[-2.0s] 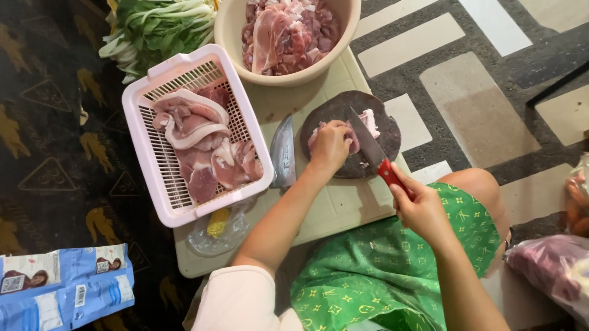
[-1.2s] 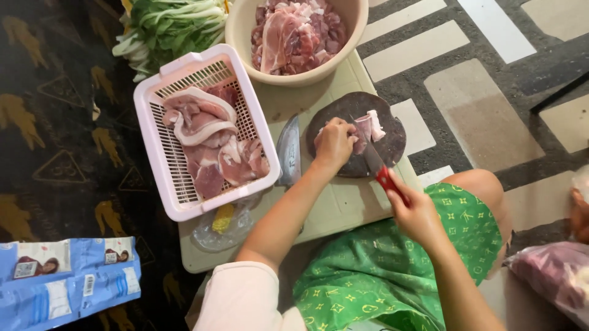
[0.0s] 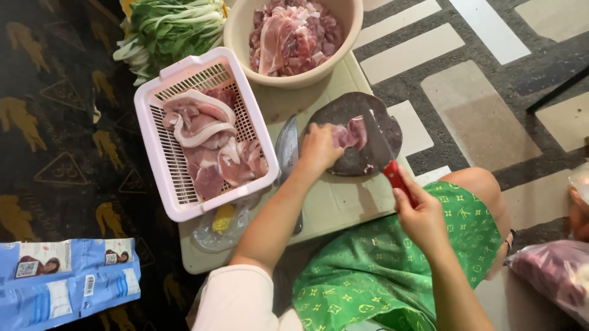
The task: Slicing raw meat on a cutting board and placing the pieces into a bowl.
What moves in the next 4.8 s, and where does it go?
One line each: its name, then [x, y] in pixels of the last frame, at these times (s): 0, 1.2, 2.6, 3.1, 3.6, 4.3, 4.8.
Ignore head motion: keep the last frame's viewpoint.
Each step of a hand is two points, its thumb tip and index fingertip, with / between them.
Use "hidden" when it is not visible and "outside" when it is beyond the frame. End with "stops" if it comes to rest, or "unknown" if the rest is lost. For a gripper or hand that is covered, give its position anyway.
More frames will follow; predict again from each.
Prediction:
red-handled knife: [385, 158] [384, 155] [371, 181] [380, 160] [373, 161] [367, 171] [413, 178]
small pork piece with white fat: [348, 135] [358, 130] [359, 129] [359, 127] [357, 128] [360, 125] [371, 141]
left hand: [343, 154]/[334, 133] [364, 137]/[362, 127] [322, 127]/[332, 131] [357, 133]/[360, 128] [356, 130]/[356, 125] [347, 145]/[349, 145] [355, 132]/[359, 135]
right hand: [395, 190]/[399, 168] [399, 185]/[401, 164] [395, 219]/[392, 191] [394, 196]/[395, 175] [383, 196]/[385, 176] [382, 203]/[382, 182] [431, 226]/[434, 197]

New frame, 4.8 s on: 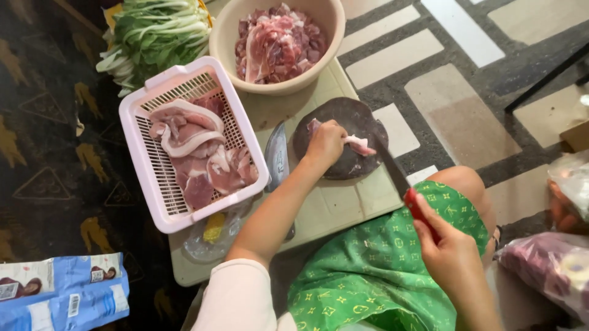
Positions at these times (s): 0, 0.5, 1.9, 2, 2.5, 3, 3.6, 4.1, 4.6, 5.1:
red-handled knife: [399, 179] [354, 150] [417, 158] [418, 159] [414, 158] [414, 158] [415, 156] [421, 151] [418, 154] [416, 161]
large pork slice with fat rim: [260, 49] [260, 49] [260, 49] [260, 49] [260, 49] [260, 49] [260, 49] [257, 21] outside [344, 139]
small pork piece with white fat: [358, 144] [359, 144] [340, 143] [340, 143] [353, 148] hidden hidden hidden hidden hidden
small pork strip: [314, 127] [314, 127] [314, 127] [314, 127] [314, 127] [314, 127] [302, 35] hidden hidden hidden
left hand: [342, 137]/[347, 139] [343, 148]/[343, 148] [321, 11]/[314, 20] [307, 13]/[305, 15] [362, 149]/[345, 148] [297, 41]/[276, 4] [284, 43]/[292, 49] outside outside [336, 100]/[355, 95]
right hand: [419, 225]/[421, 197] [363, 186]/[359, 161] [407, 199]/[423, 179] [408, 199]/[425, 180] [406, 198]/[423, 178] [407, 198]/[424, 177] [407, 194]/[425, 177] [413, 189]/[432, 169] [410, 192]/[430, 172] [410, 199]/[429, 180]

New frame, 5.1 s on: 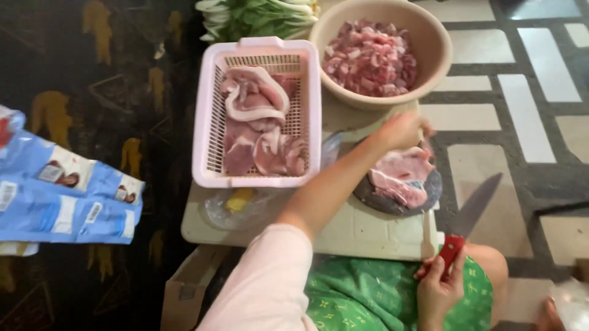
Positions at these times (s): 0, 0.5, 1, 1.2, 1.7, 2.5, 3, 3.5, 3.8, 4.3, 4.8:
red-handled knife: [462, 225] [463, 221] [462, 223] [462, 221] [457, 219] [413, 206] [399, 194] [382, 173] [399, 216] [416, 195] [422, 213]
large pork slice with fat rim: [402, 175] [402, 174] [397, 170] [397, 170] [401, 173] [390, 176] [388, 173] [392, 171] [390, 174] [414, 162] [410, 158]
left hand: [411, 135]/[430, 138] [429, 152]/[408, 140] [437, 68]/[452, 85] [406, 38]/[401, 0] [407, 162]/[412, 150] [356, 188]/[361, 186] [368, 180]/[367, 171] [366, 178]/[366, 168] [372, 174]/[361, 162] [391, 173]/[395, 163] [381, 183]/[377, 176]
right hand: [440, 258]/[467, 248] [439, 256]/[465, 244] [439, 257]/[465, 246] [438, 256]/[463, 244] [436, 254]/[459, 243] [414, 250]/[422, 229] [398, 234]/[404, 213] [386, 209]/[386, 183] [410, 266]/[410, 236] [412, 230]/[423, 207] [421, 257]/[436, 233]

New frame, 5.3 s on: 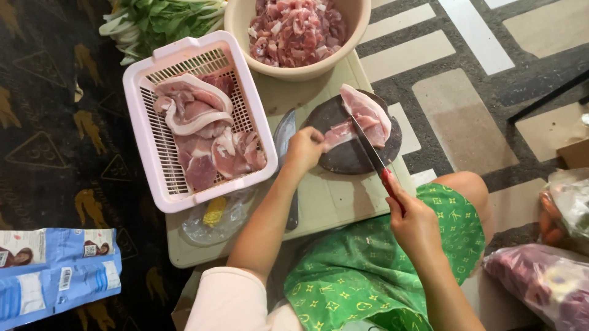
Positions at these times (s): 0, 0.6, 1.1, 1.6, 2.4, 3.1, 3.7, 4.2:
red-handled knife: [374, 158] [356, 154] [350, 152] [344, 159] [382, 172] [359, 151] [351, 151] [351, 155]
left hand: [327, 148]/[322, 140] [332, 143]/[334, 138] [333, 141]/[334, 139] [329, 141]/[329, 140] [339, 130]/[339, 124] [336, 136]/[336, 131] [338, 149]/[334, 141] [338, 148]/[335, 141]
right hand: [385, 198]/[386, 175] [371, 183]/[369, 164] [365, 180]/[364, 160] [359, 186]/[358, 168] [401, 209]/[400, 184] [371, 180]/[372, 160] [364, 179]/[365, 161] [364, 183]/[364, 164]

